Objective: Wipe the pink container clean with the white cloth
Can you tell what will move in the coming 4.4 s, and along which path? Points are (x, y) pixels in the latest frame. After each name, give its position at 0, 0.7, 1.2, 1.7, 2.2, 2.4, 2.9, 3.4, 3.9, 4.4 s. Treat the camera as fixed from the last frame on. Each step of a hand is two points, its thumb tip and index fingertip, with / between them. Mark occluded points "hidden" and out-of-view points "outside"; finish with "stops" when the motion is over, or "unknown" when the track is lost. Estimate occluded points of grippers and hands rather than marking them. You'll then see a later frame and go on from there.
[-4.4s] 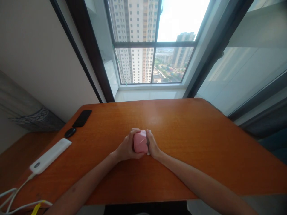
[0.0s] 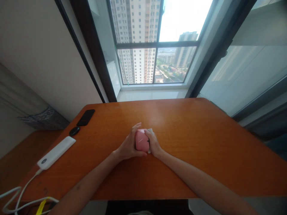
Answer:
left hand: (146, 156)/(141, 128) (146, 145)/(142, 130) (146, 154)/(144, 131) (146, 158)/(142, 129) (146, 147)/(143, 129) (146, 155)/(142, 127) (145, 146)/(143, 129) (146, 154)/(143, 130) (145, 157)/(143, 130) (144, 146)/(141, 127)

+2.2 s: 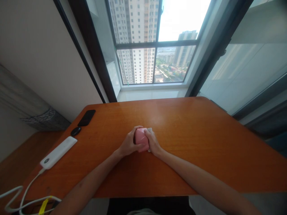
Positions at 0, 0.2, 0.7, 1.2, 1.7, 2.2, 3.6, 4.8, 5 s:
left hand: (147, 146)/(143, 128) (146, 154)/(142, 127) (145, 144)/(143, 129) (146, 152)/(143, 129) (145, 156)/(143, 129) (145, 145)/(141, 127) (145, 145)/(142, 127) (147, 149)/(143, 127) (145, 143)/(143, 127)

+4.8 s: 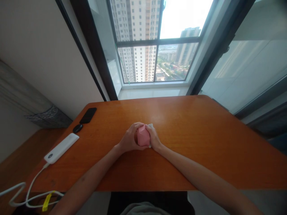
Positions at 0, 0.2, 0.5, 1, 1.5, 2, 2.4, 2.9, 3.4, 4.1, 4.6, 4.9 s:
left hand: (147, 146)/(143, 125) (145, 140)/(143, 125) (145, 152)/(143, 126) (145, 145)/(141, 123) (146, 145)/(143, 125) (144, 150)/(144, 127) (145, 149)/(144, 127) (145, 149)/(144, 126) (146, 150)/(144, 126) (145, 143)/(142, 125) (144, 148)/(141, 124) (142, 151)/(142, 127)

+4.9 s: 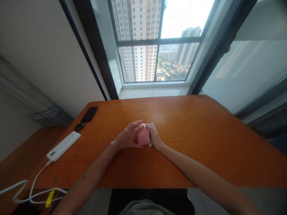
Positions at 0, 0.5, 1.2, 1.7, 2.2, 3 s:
white cloth: (152, 125) (150, 142) (151, 126) stops
left hand: (143, 149)/(143, 126) (144, 147)/(144, 125) (145, 148)/(144, 125) (145, 148)/(144, 125) (145, 138)/(143, 124) (140, 151)/(141, 124)

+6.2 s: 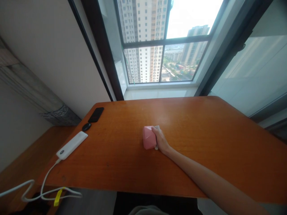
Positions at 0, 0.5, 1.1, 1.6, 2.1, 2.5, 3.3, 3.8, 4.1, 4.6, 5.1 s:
white cloth: (157, 128) (158, 128) (157, 128) (157, 128) (158, 128) (157, 146) (158, 127) stops

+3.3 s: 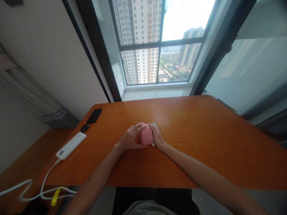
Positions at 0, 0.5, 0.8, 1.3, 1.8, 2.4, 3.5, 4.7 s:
left hand: (147, 147)/(145, 126) (147, 139)/(145, 125) (146, 139)/(144, 124) (148, 148)/(147, 126) (148, 143)/(146, 125) (149, 152)/(146, 125) (148, 140)/(145, 125) (147, 140)/(145, 125)

